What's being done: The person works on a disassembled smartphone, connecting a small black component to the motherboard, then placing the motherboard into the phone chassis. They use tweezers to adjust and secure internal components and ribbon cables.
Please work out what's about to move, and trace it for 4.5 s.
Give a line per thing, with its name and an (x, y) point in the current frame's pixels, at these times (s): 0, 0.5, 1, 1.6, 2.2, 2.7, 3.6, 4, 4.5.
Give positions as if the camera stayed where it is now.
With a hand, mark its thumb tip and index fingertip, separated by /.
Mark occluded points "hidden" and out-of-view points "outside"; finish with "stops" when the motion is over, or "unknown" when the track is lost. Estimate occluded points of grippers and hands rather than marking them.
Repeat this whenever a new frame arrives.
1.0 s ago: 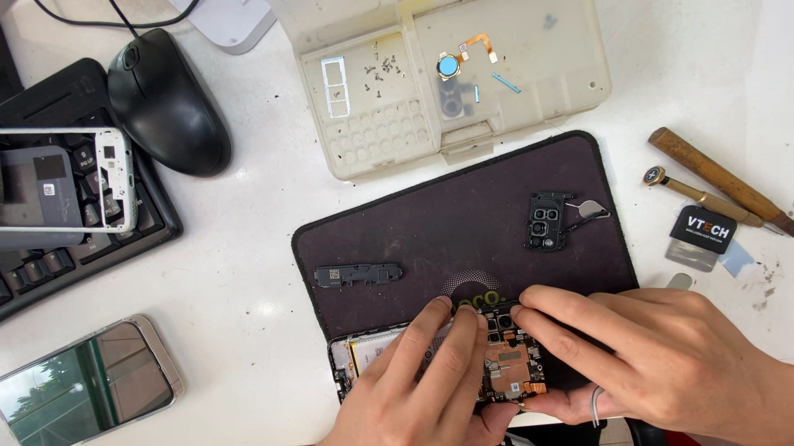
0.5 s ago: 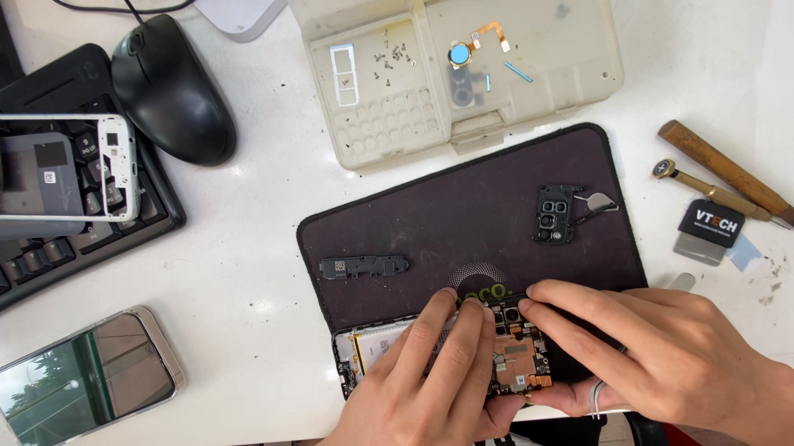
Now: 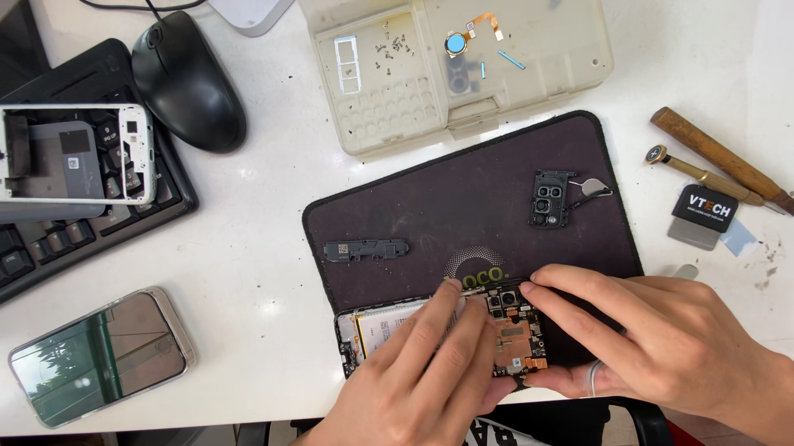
left hand: (509, 383)/(482, 332) (504, 395)/(487, 358) (506, 390)/(493, 354) (497, 393)/(489, 367) (492, 387)/(489, 358) (508, 386)/(489, 355) (482, 401)/(463, 358) (465, 395)/(481, 356) (471, 400)/(472, 357)
right hand: (540, 383)/(544, 292) (544, 384)/(551, 289) (539, 378)/(547, 299) (539, 374)/(543, 302) (534, 384)/(529, 307) (534, 381)/(524, 304) (535, 384)/(523, 326) stops

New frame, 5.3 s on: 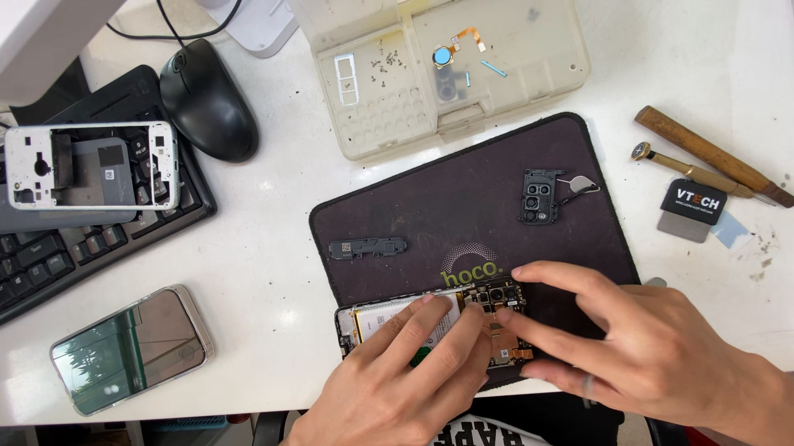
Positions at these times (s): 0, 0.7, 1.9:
phone motherboard with copper shielding: (501, 323) (502, 320) (493, 303)
left hand: (468, 388)/(479, 344) (477, 387)/(477, 337) (485, 368)/(479, 317)
right hand: (528, 369)/(511, 319) (538, 321)/(505, 285) (567, 354)/(545, 325)

